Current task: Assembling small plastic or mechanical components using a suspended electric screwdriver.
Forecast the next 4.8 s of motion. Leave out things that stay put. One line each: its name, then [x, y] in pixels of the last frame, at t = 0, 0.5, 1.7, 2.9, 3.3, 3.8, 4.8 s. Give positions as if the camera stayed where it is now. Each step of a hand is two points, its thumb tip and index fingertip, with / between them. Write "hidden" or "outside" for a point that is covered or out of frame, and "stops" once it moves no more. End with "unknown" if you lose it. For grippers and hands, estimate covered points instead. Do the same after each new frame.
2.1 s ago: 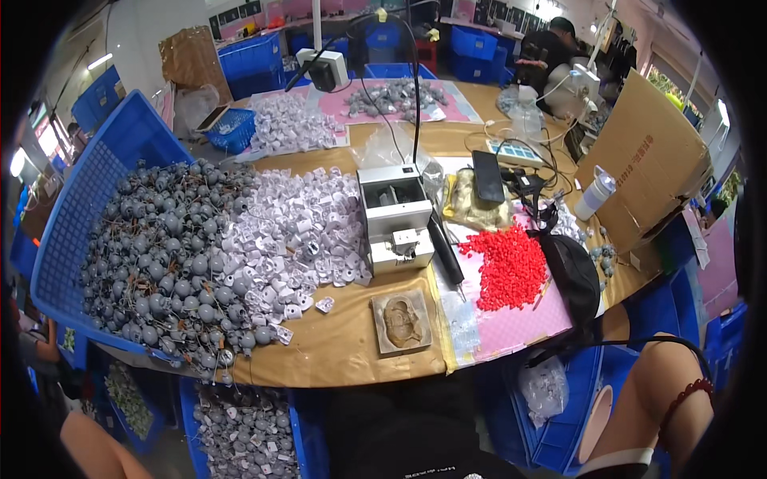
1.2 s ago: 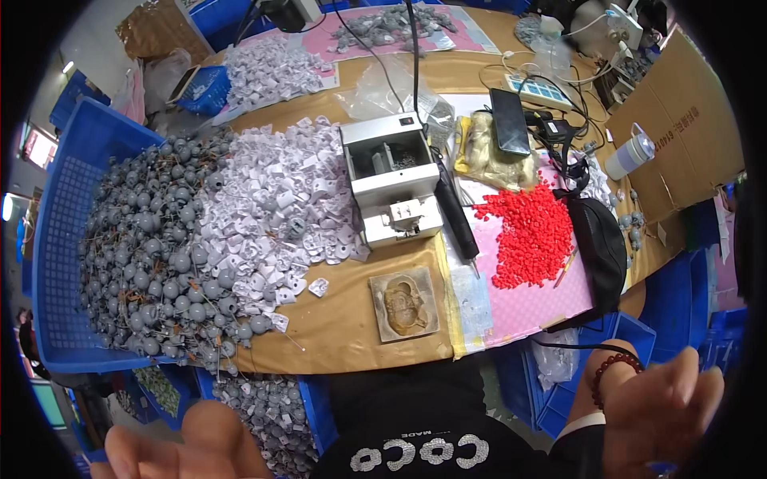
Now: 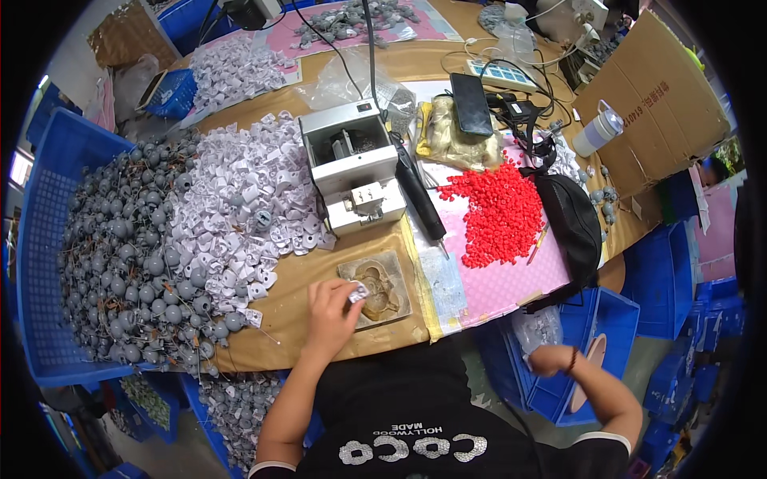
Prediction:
grey plastic ball with cord: hidden hidden hidden [357, 339] [358, 326] [360, 315] [409, 279]
left hand: [356, 303]/[351, 287] [359, 291]/[355, 277] [336, 284]/[333, 272] [355, 317]/[363, 306] [371, 325]/[365, 311] [373, 315]/[365, 300] [367, 309]/[371, 287]
right hand: [520, 371]/[523, 370] [471, 265]/[464, 261] [384, 294]/[379, 288] [385, 309]/[372, 287] [390, 302]/[381, 294] [384, 298]/[376, 289] [422, 268]/[413, 252]

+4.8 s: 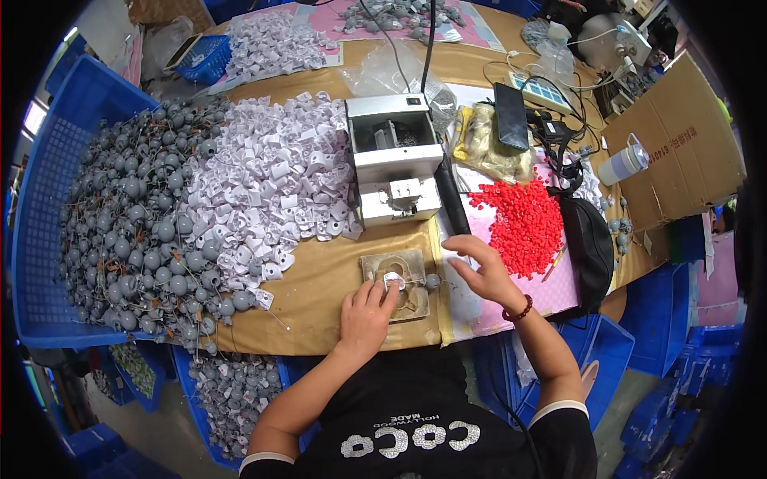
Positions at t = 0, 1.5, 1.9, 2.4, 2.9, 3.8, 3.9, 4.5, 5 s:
black electric screwdriver: [453, 201] [453, 201] [450, 201] [524, 185] [431, 122] [448, 246] [448, 250] [446, 285] [475, 178]
grey plastic ball with cord: [431, 281] [397, 271] [398, 270] [396, 271] [397, 270] hidden hidden hidden [396, 271]
left hand: [384, 306]/[391, 285] [385, 301]/[388, 283] [391, 289]/[391, 270] stops
right hand: [446, 272]/[440, 255] [396, 282]/[395, 259] [448, 203]/[459, 181] [463, 194]/[503, 149] [386, 170]/[398, 131] [391, 276]/[400, 220] [390, 279]/[397, 228] [391, 290]/[396, 258] [447, 196]/[460, 176]

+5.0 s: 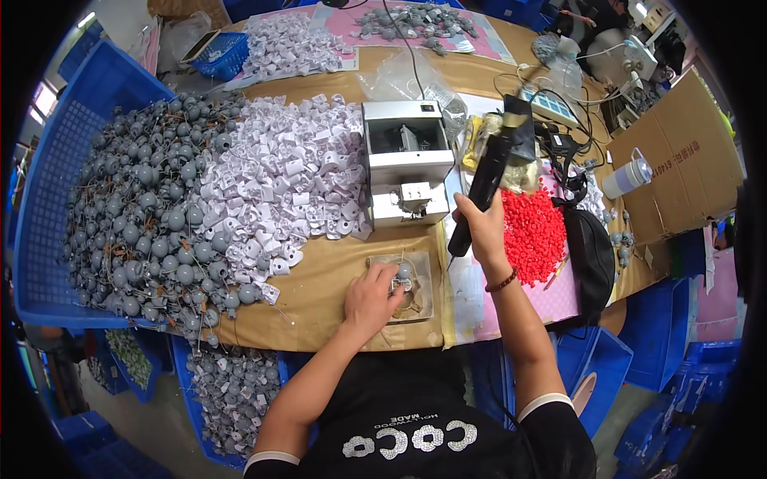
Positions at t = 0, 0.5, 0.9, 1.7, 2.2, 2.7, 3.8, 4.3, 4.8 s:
black electric screwdriver: [484, 186] [458, 208] stops
white plastic housing: [400, 285] [407, 287] [298, 380] hidden hidden hidden hidden hidden hidden
grey plastic ball with cord: [404, 272] [409, 277] [301, 368] hidden hidden hidden hidden hidden hidden
white plastic housing: hidden hidden hidden [328, 282] [405, 291] [399, 283] stops
grey plastic ball with cord: hidden hidden hidden hidden hidden hidden [350, 280] [377, 312] [383, 310]
left hand: [400, 289]/[396, 271] [400, 292]/[402, 274] [306, 369]/[306, 351] [314, 292]/[321, 285] [396, 301]/[402, 286] [321, 291]/[316, 275] [368, 281]/[363, 255] [390, 315]/[380, 299] [390, 311]/[388, 287]
right hand: [457, 201]/[470, 183] [406, 258]/[408, 256] [403, 302]/[399, 293] [498, 232]/[496, 228] [471, 236]/[473, 229] [409, 295]/[404, 287] [393, 278]/[380, 258] [410, 297]/[404, 286] [412, 302]/[404, 290]

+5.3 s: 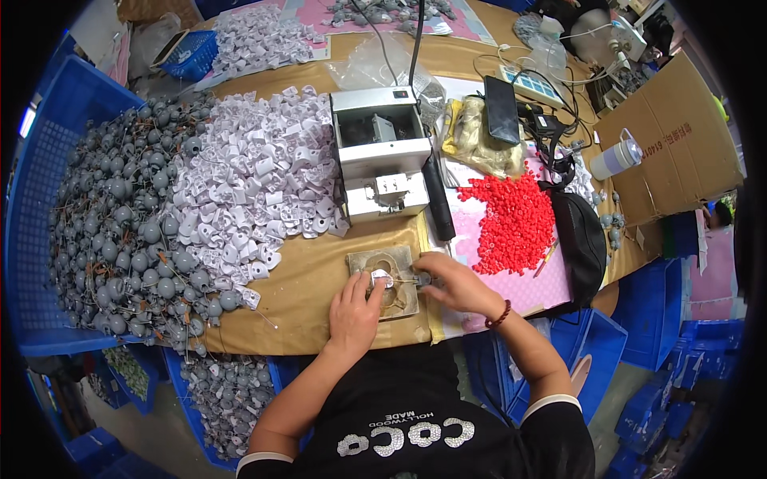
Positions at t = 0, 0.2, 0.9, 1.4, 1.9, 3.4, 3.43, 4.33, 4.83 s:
black electric screwdriver: [437, 199] [437, 199] [437, 199] [437, 199] [437, 190] [426, 234] [424, 236] [462, 186] [440, 199]
white plastic housing: [382, 279] [382, 279] [379, 280] [383, 279] [387, 278] hidden hidden [380, 283] [310, 354]
grey plastic ball with cord: [423, 279] [427, 269] [389, 268] [386, 265] [387, 267] hidden hidden [382, 270] [389, 274]
left hand: [370, 303]/[381, 280] [368, 302]/[380, 281] [369, 301]/[378, 284] [381, 289]/[378, 272] stops
right hand: [429, 281]/[423, 266] [420, 275]/[418, 261] [386, 276]/[395, 268] [384, 275]/[389, 250] [429, 195]/[446, 172] [374, 269]/[385, 212] [375, 271]/[385, 217] [410, 220]/[426, 192] [393, 262]/[395, 250]

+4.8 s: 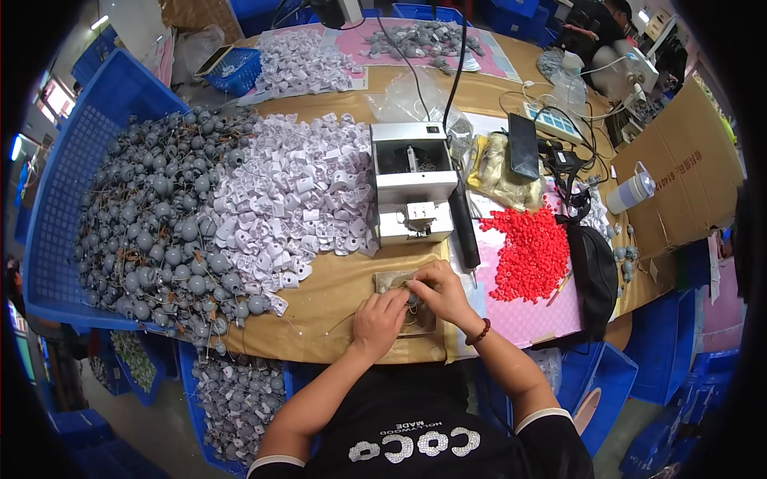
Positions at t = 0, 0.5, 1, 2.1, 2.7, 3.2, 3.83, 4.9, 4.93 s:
white plastic housing: [329, 362] [273, 404] hidden hidden hidden hidden hidden hidden hidden
grey plastic ball with cord: [411, 293] [276, 393] hidden hidden hidden hidden hidden hidden hidden
white plastic housing: hidden hidden hidden [369, 307] [402, 298] stops
left hand: [403, 309]/[404, 294] [274, 406]/[272, 391] [297, 299]/[291, 288] [363, 321]/[370, 303] [371, 316]/[368, 294] [216, 261]/[203, 252] [158, 189]/[162, 187] [212, 316]/[179, 329] [211, 313]/[178, 328]
right hand: [416, 283]/[418, 272] [458, 262]/[458, 257] [504, 253]/[501, 251] [458, 289]/[461, 284] [407, 312]/[408, 303] [417, 303]/[416, 287] [443, 282]/[442, 268] [270, 224]/[259, 217] [261, 213]/[251, 206]

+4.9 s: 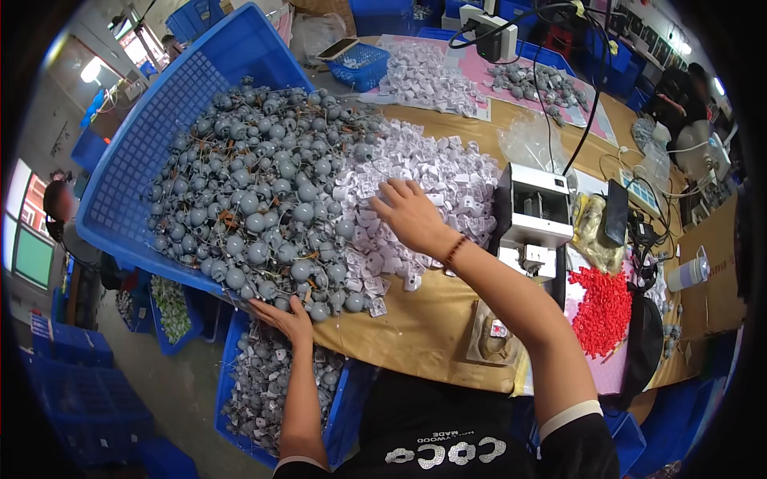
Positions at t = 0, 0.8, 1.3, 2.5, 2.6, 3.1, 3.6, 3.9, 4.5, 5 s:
bunch of grey corded balls: [288, 257] [288, 257] [283, 240] [376, 133] [388, 148] [395, 188] [389, 182] stops
grey plastic ball with cord: hidden hidden hidden hidden hidden hidden hidden [458, 247] [497, 303] [493, 342]
left hand: [291, 295]/[249, 300] [266, 281]/[238, 299] [262, 258]/[233, 271] [403, 149]/[373, 123] [409, 163]/[385, 136] [365, 171]/[361, 153] [417, 248]/[406, 232] [464, 267]/[458, 262] [500, 335]/[496, 321] [504, 355]/[499, 317]
right hand: [387, 216]/[378, 206] [280, 219]/[277, 183] [263, 204]/[273, 162] [393, 112]/[385, 105] [408, 134]/[402, 125] [450, 191]/[448, 169] [526, 308]/[523, 294] [530, 333]/[527, 321] [507, 315]/[500, 300] [530, 331]/[513, 322]

